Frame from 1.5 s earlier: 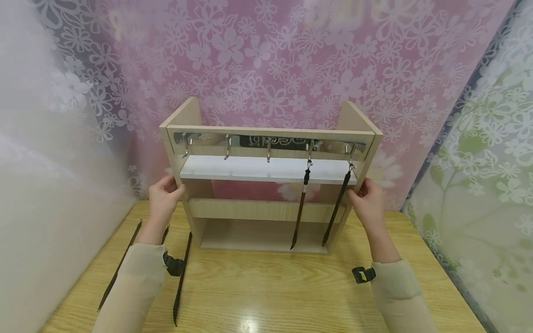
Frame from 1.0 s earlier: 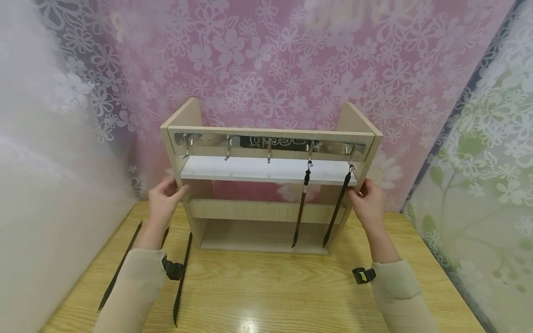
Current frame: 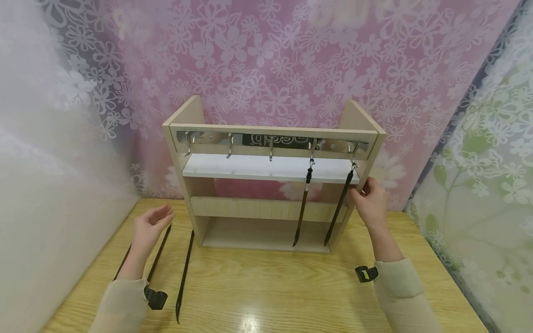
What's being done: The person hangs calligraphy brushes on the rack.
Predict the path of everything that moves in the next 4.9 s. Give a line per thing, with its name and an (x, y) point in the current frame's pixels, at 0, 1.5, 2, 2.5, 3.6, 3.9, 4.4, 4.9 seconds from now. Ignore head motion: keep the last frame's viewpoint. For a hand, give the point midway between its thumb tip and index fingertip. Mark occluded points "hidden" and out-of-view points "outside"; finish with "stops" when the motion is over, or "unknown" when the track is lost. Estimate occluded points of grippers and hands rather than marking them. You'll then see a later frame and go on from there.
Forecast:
dark brown calligraphy brush: (122, 264) (122, 264) (122, 264) (127, 259) (127, 259) (128, 258) (124, 253) (129, 238)
left hand: (177, 209) (145, 240) (132, 250) (129, 256) (129, 262) (129, 263) (129, 257) (134, 242)

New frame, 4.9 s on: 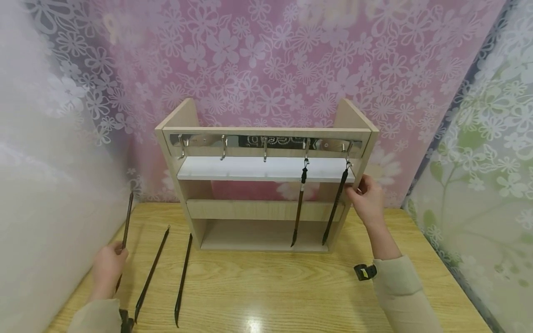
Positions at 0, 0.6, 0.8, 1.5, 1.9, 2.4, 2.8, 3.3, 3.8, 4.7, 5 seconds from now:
dark brown calligraphy brush: (124, 242) (134, 229) (138, 224) (167, 217) (188, 216) (217, 214) (237, 213) (252, 209) (256, 208) stops
left hand: (131, 246) (142, 235) (147, 235) (177, 232) (197, 232) (222, 231) (239, 231) (253, 232) (257, 229) stops

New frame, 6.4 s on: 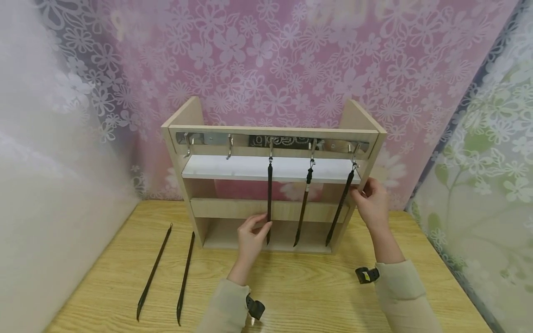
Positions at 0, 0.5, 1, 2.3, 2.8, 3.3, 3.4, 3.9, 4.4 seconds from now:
left hand: (275, 219) (277, 220) (275, 220) (246, 226) (224, 230) (198, 237) (193, 239) (165, 246) (156, 249)

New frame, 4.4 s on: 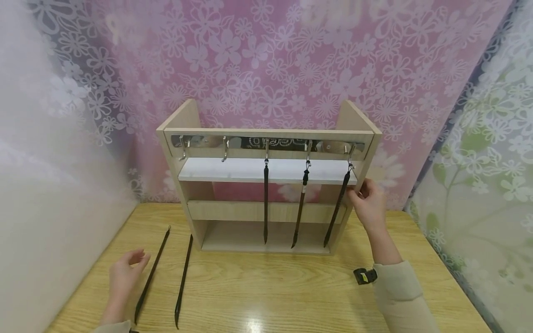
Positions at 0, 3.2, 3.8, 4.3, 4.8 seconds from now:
dark brown calligraphy brush: (152, 273) (153, 267) (145, 255) (144, 241) (151, 232)
left hand: (153, 252) (159, 265) (152, 254) (152, 242) (159, 237)

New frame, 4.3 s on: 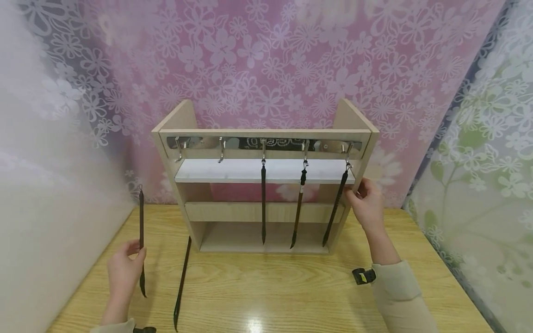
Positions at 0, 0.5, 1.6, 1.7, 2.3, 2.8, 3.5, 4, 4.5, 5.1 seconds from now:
dark brown calligraphy brush: (142, 243) (147, 234) (192, 223) (195, 221) (211, 216) (215, 214) stops
left hand: (149, 244) (156, 239) (199, 230) (203, 229) (218, 225) (223, 223) stops

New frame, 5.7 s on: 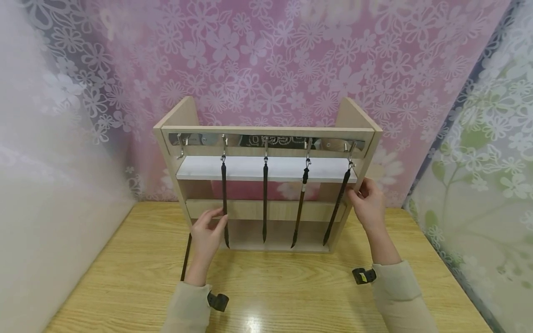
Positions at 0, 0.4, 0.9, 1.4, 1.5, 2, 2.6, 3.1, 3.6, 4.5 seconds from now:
left hand: (232, 213) (233, 212) (233, 213) (233, 213) (233, 213) (222, 219) (200, 232) (190, 243) (191, 255) (194, 265)

